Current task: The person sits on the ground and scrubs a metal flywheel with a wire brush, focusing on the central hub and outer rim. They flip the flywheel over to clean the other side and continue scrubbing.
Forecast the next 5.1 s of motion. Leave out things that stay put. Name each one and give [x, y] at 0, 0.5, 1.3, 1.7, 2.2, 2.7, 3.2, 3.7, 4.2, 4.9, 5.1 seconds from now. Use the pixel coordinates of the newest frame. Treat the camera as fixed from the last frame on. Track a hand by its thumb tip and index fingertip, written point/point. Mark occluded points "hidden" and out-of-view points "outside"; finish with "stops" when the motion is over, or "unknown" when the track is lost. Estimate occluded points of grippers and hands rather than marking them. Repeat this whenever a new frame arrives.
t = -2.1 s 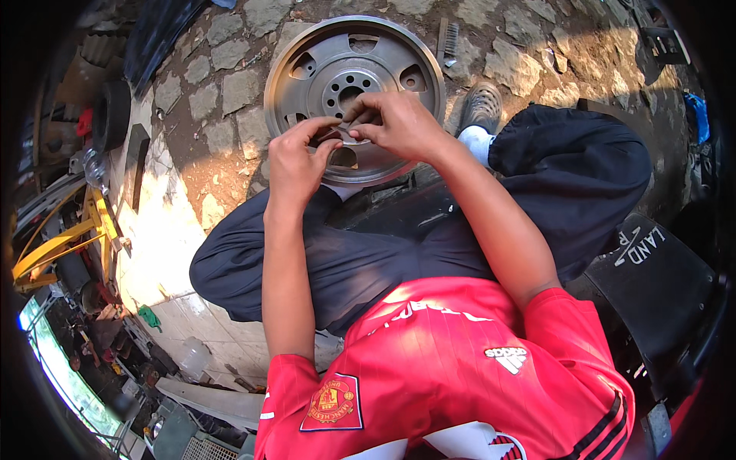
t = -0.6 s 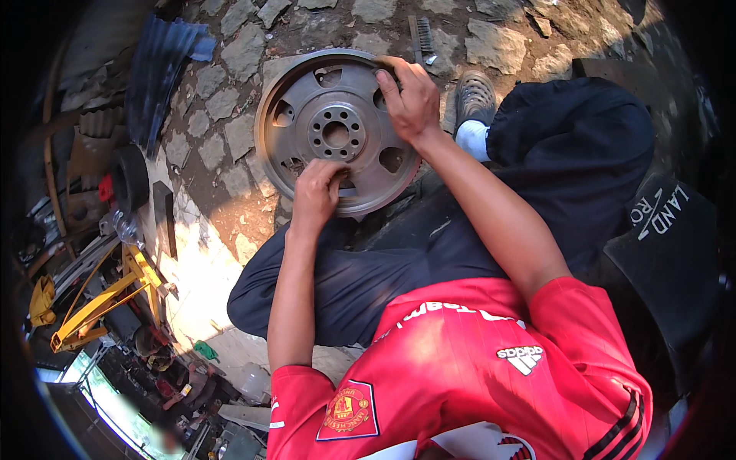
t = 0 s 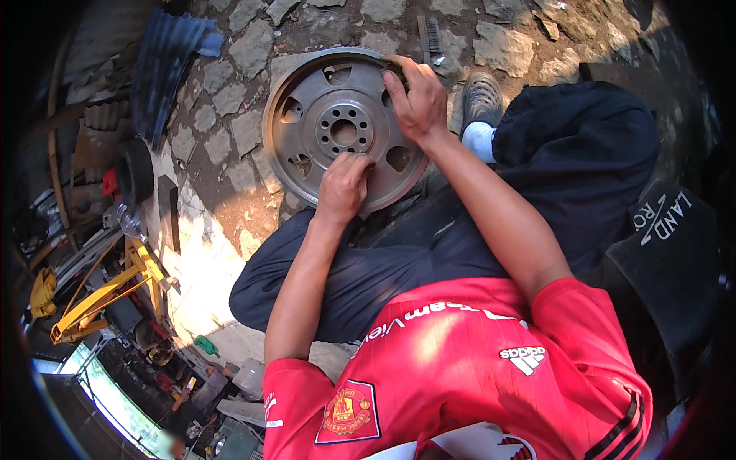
small piece of sandpaper: [370, 164] [358, 170] [348, 169] [341, 173] [349, 174] [370, 165] [375, 159] [368, 165] [383, 146] [366, 168] [385, 142]
left hand: [363, 171]/[366, 165] [353, 175]/[356, 168] [348, 175]/[353, 169] [345, 177]/[349, 172] [349, 179]/[352, 173] [366, 171]/[370, 164] [366, 168]/[371, 161] [366, 169]/[370, 162] [378, 153]/[381, 147] [366, 169]/[370, 162] [380, 151]/[384, 145]
right hand: [387, 72]/[390, 58] [389, 72]/[395, 56] [393, 72]/[412, 42] [393, 75]/[413, 45] [397, 70]/[415, 44] [393, 73]/[411, 46] [398, 70]/[417, 45] [404, 67]/[424, 46] [401, 67]/[421, 44] [411, 62]/[429, 42] [415, 59]/[432, 41]

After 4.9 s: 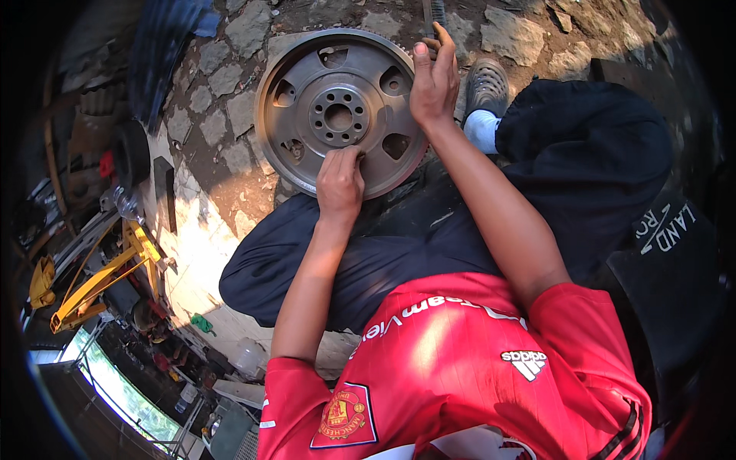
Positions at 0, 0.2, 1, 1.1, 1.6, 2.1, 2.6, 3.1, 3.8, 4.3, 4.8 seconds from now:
small piece of sandpaper: [361, 154] [382, 128] [377, 140] [380, 116] [381, 118] [376, 142] [374, 142] [385, 123] [381, 143] [339, 170] [368, 149]
left hand: [361, 155]/[365, 149] [377, 137]/[381, 131] [365, 155]/[377, 141] [377, 140]/[384, 131] [377, 143]/[380, 138] [373, 150]/[377, 144] [372, 149]/[375, 146] [376, 136]/[380, 132] [378, 153]/[386, 147] [343, 171]/[340, 164] [359, 157]/[364, 150]

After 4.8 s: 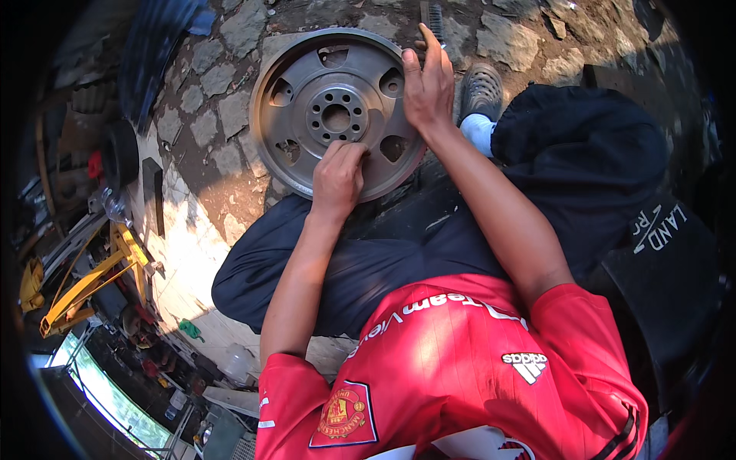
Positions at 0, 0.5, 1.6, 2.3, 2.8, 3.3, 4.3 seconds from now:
small piece of sandpaper: [365, 151] [356, 156] [377, 119] [382, 111] [376, 122] [375, 129] [374, 95]
left hand: [355, 159]/[360, 152] [355, 161]/[359, 155] [374, 136]/[377, 128] [375, 126]/[378, 119] [372, 135]/[375, 126] [375, 134]/[378, 127] [374, 105]/[373, 100]

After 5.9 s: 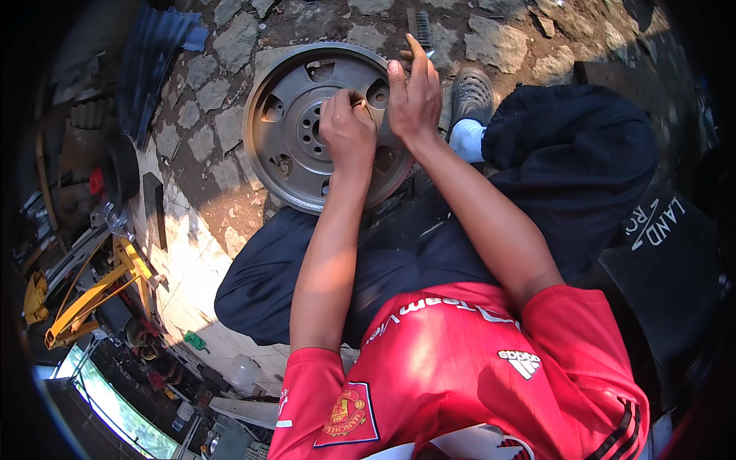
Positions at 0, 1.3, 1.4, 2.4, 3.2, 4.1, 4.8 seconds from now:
small piece of sandpaper: [358, 100] [364, 110] [361, 114] [362, 101] [365, 114] [361, 101] [363, 127]
left hand: [358, 112]/[358, 106] [368, 111]/[363, 106] [368, 117]/[362, 112] [360, 108]/[358, 101] [364, 119]/[363, 115] [364, 109]/[360, 106] [368, 126]/[363, 122]

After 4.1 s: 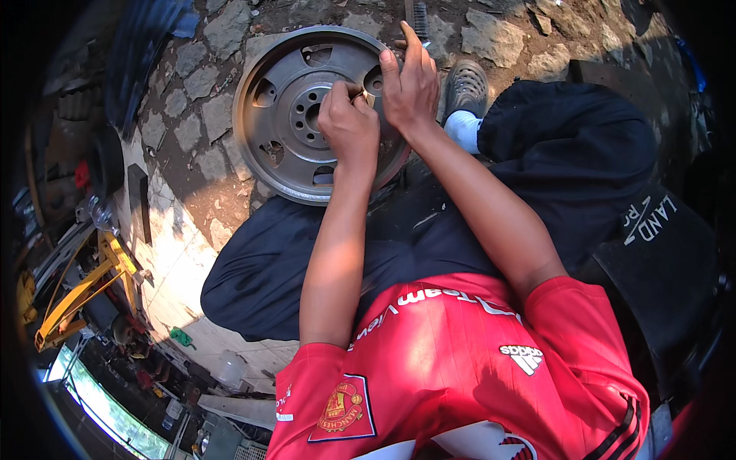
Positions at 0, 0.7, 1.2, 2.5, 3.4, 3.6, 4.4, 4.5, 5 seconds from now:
small piece of sandpaper: [357, 92] [358, 119] [362, 100] [358, 92] [363, 91] [365, 122] [366, 92] [367, 117] [362, 119]
left hand: [360, 100]/[355, 98] [363, 118]/[358, 114] [360, 104]/[355, 99] [361, 98]/[357, 92] [361, 97]/[360, 90] [363, 128]/[363, 120] [361, 108]/[365, 100] [362, 126]/[366, 117] [362, 131]/[366, 122]

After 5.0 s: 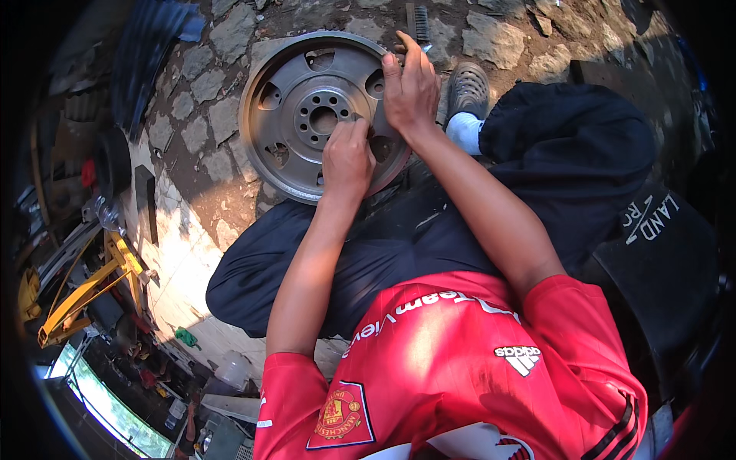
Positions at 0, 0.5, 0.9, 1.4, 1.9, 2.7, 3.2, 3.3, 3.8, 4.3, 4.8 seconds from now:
small piece of sandpaper: [363, 122] [367, 121] [361, 125] [346, 152] [316, 164] [362, 120] [371, 136] [365, 144] [346, 151] [358, 147] [350, 140]
left hand: [364, 134]/[368, 125] [363, 130]/[368, 122] [361, 137]/[365, 132] [337, 160]/[340, 153] [311, 168]/[302, 156] [290, 158]/[283, 153] [272, 161]/[263, 163] [276, 158]/[268, 161] stops
right hand: [382, 57]/[402, 35] [381, 58]/[401, 34] [382, 57]/[402, 34] [386, 53]/[405, 31] [322, 123]/[327, 109] [369, 132]/[363, 118] [384, 136]/[372, 135] [380, 146]/[366, 144] [361, 153]/[352, 150] [366, 150]/[355, 144] [361, 142]/[349, 140]

